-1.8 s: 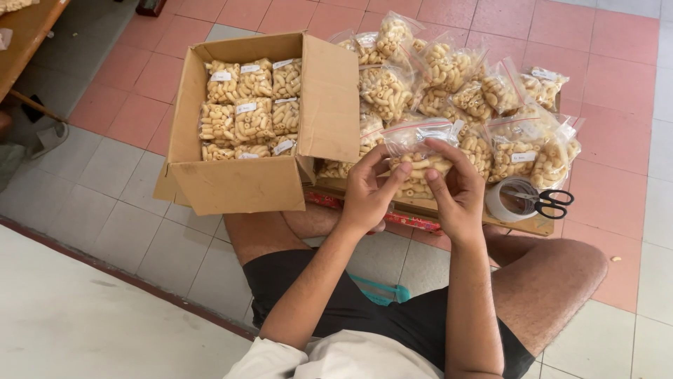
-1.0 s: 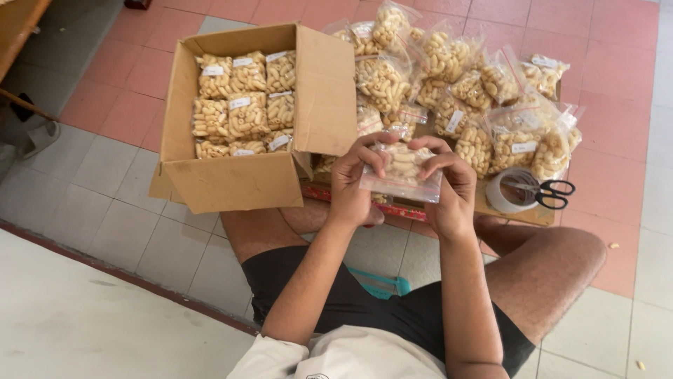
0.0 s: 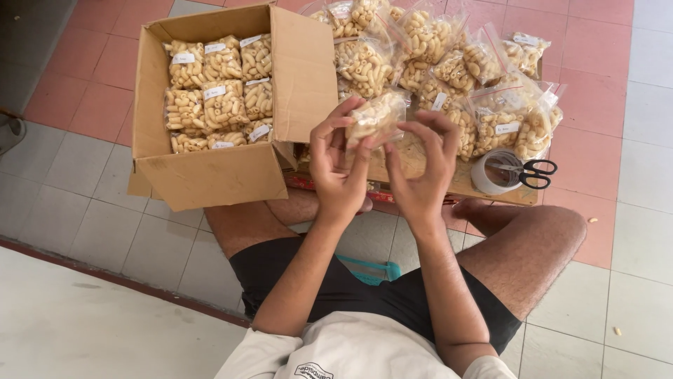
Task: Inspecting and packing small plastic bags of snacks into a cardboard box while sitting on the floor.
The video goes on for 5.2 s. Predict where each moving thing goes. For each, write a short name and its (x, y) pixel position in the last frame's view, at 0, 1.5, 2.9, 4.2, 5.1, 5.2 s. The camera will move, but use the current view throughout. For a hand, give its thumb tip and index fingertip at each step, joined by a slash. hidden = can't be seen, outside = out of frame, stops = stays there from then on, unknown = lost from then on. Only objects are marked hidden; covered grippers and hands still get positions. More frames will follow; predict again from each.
small clear snack bag: (375, 119) (256, 124) (257, 122) (257, 128) stops
small clear snack bag with white label: (462, 131) (462, 131) (462, 131) (411, 166) (394, 140) (393, 142)
left hand: (375, 136)/(352, 118) (258, 138)/(240, 119) (255, 128)/(245, 118) (387, 174)/(381, 127) (379, 137)/(380, 132) (373, 137)/(377, 136)
right hand: (391, 139)/(402, 123) (381, 139)/(387, 119) (471, 130)/(487, 103) (447, 151)/(458, 148) (410, 138)/(402, 146) (415, 138)/(403, 147)

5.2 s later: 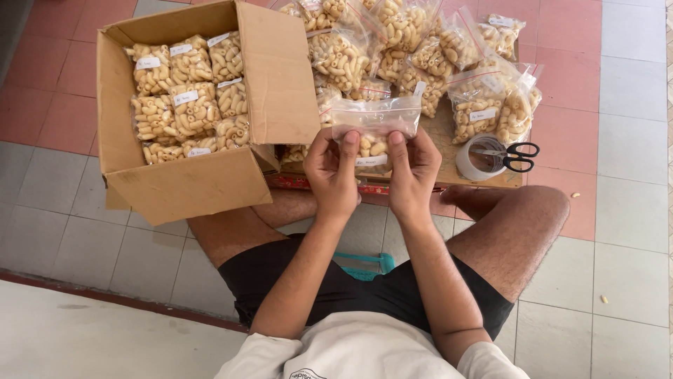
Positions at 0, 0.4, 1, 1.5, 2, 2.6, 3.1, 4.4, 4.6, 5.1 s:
small clear snack bag with white label: (374, 137) (370, 149) (353, 152) (355, 148) (369, 132) (370, 144) (374, 144) (379, 158) (384, 149) (234, 127)
left hand: (353, 133)/(357, 132) (341, 137)/(354, 152) (320, 127)/(335, 143) (323, 128)/(335, 135) (354, 133)/(354, 131) (342, 128)/(352, 150) (342, 121)/(356, 145) (343, 151)/(372, 135) (373, 181)/(365, 126) (245, 156)/(191, 109)
right hand: (396, 131)/(385, 141) (405, 138)/(391, 148) (365, 165)/(359, 150) (365, 162)/(350, 150) (361, 158)/(361, 130) (358, 169)/(371, 121) (357, 176)/(378, 119) (364, 177)/(395, 142) (371, 169)/(403, 130) (379, 165)/(386, 109)

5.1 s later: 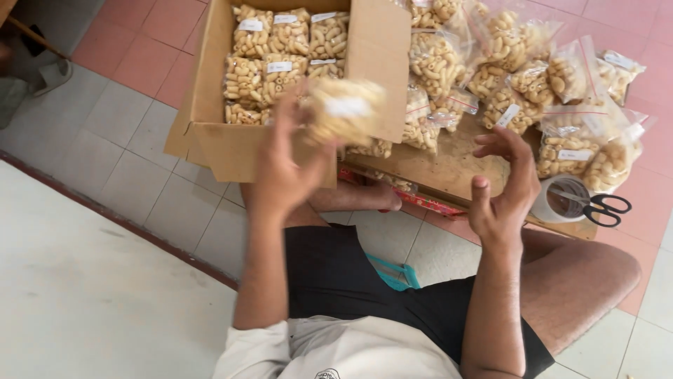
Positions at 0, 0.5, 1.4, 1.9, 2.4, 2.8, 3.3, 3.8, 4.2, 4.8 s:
small clear snack bag with white label: (343, 111) (275, 105) (281, 106) (284, 106) (289, 108) (283, 110) stops
small clear snack bag: (420, 132) (420, 132) (420, 132) (420, 132) (420, 132) (432, 136) (516, 118) (476, 137) (486, 150) (485, 154)
left hand: (339, 141)/(308, 82) (272, 119)/(251, 104) (284, 123)/(291, 92) (283, 122)/(295, 93) (294, 96)/(296, 94) (346, 140)/(354, 112) (400, 143)/(402, 129) (473, 145)/(469, 124) (489, 163)/(480, 138) (480, 157)/(478, 148)
right hand: (478, 185)/(495, 128) (464, 155)/(468, 127) (469, 150)/(469, 130) (477, 148)/(477, 129) (450, 156)/(449, 142) (446, 151)/(445, 136) (515, 153)/(516, 127) (496, 163)/(501, 127) (505, 149)/(497, 147) (486, 150)/(484, 152)

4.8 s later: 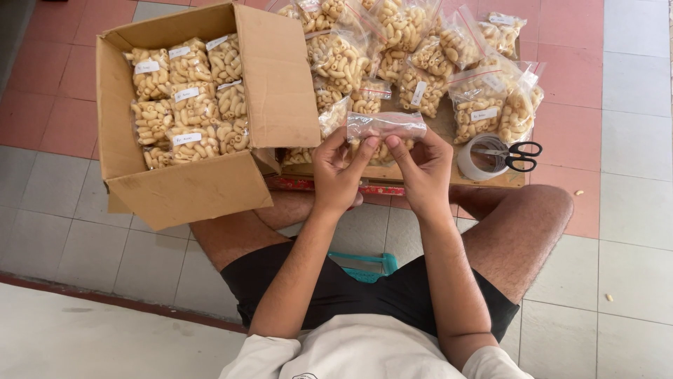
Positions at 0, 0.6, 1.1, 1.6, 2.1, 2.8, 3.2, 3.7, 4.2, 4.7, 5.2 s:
small clear snack bag: (385, 137) (382, 124) (385, 145) (395, 112) (395, 109) (373, 143) (366, 160) (380, 145) (156, 127) (149, 151) (153, 151)
left hand: (383, 140)/(380, 132) (368, 133)/(369, 133) (372, 127)/(372, 131) (380, 109)/(380, 102) (375, 106)/(378, 117) (350, 126)/(360, 142) (338, 130)/(320, 127) (388, 174)/(362, 119) (187, 144)/(115, 112) (152, 157)/(136, 144) (148, 165)/(168, 136)
right hand: (385, 133)/(385, 134) (405, 129)/(389, 119) (391, 151)/(389, 121) (384, 143)/(401, 88) (381, 156)/(407, 85) (366, 167)/(388, 133) (356, 180)/(378, 148) (389, 164)/(415, 120) (394, 136)/(381, 134) (387, 139)/(378, 141) (386, 138)/(379, 139)

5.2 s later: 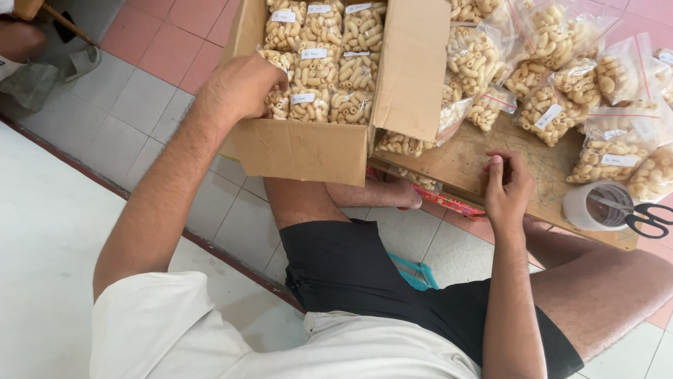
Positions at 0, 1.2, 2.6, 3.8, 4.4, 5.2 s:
small clear zip bag of snacks: (402, 142) (402, 142) (406, 139) (552, 154) stops
clear zip bag of snacks: (452, 116) (452, 116) (452, 116) (424, 101) (556, 103) (553, 103)
plump clear zip bag of snacks: (474, 56) (474, 56) (474, 56) (474, 56) (496, 80) (503, 81)
left hand: (259, 113)/(283, 91) (305, 114)/(322, 97) (398, 107)/(388, 30) (403, 116)/(391, 29) (374, 87)/(343, 19) (370, 92)/(340, 22)
right hand: (499, 156)/(489, 154) (499, 157)/(488, 156) (413, 150)/(418, 137) (403, 139)/(399, 103) (539, 137)/(552, 105) (409, 90)/(396, 49)

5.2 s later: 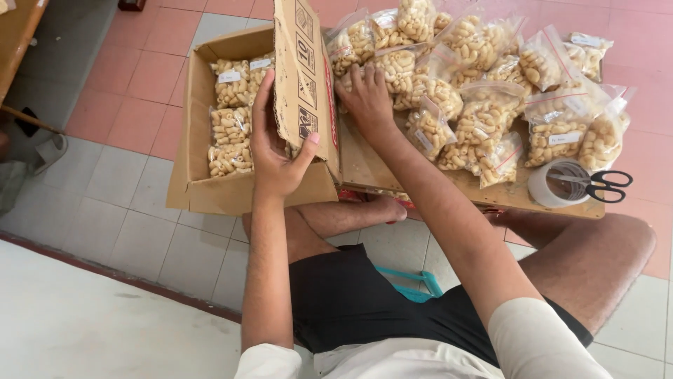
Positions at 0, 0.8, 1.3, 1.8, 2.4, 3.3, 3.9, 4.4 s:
open cardboard box: (261, 118) (265, 122) (254, 115) (261, 108) (261, 118) (273, 126) (276, 116) (270, 106)
clear snack bag with red zip: (351, 44) (351, 44) (341, 48) (348, 47) (390, 39) (566, 118) (535, 117) (535, 117)
left hand: (314, 129)/(270, 76) (317, 125)/(276, 73) (316, 130)/(274, 76) (318, 132)/(279, 78) (314, 133)/(272, 79) (328, 131)/(281, 66) (330, 127)/(287, 61) (327, 130)/(282, 70)
right hand: (363, 112)/(341, 79) (472, 88)/(495, 47) (337, 72)/(326, 15) (337, 77)/(331, 29) (391, 79)/(400, 26) (500, 123)/(536, 82) (460, 89)/(479, 50) (364, 33)/outside

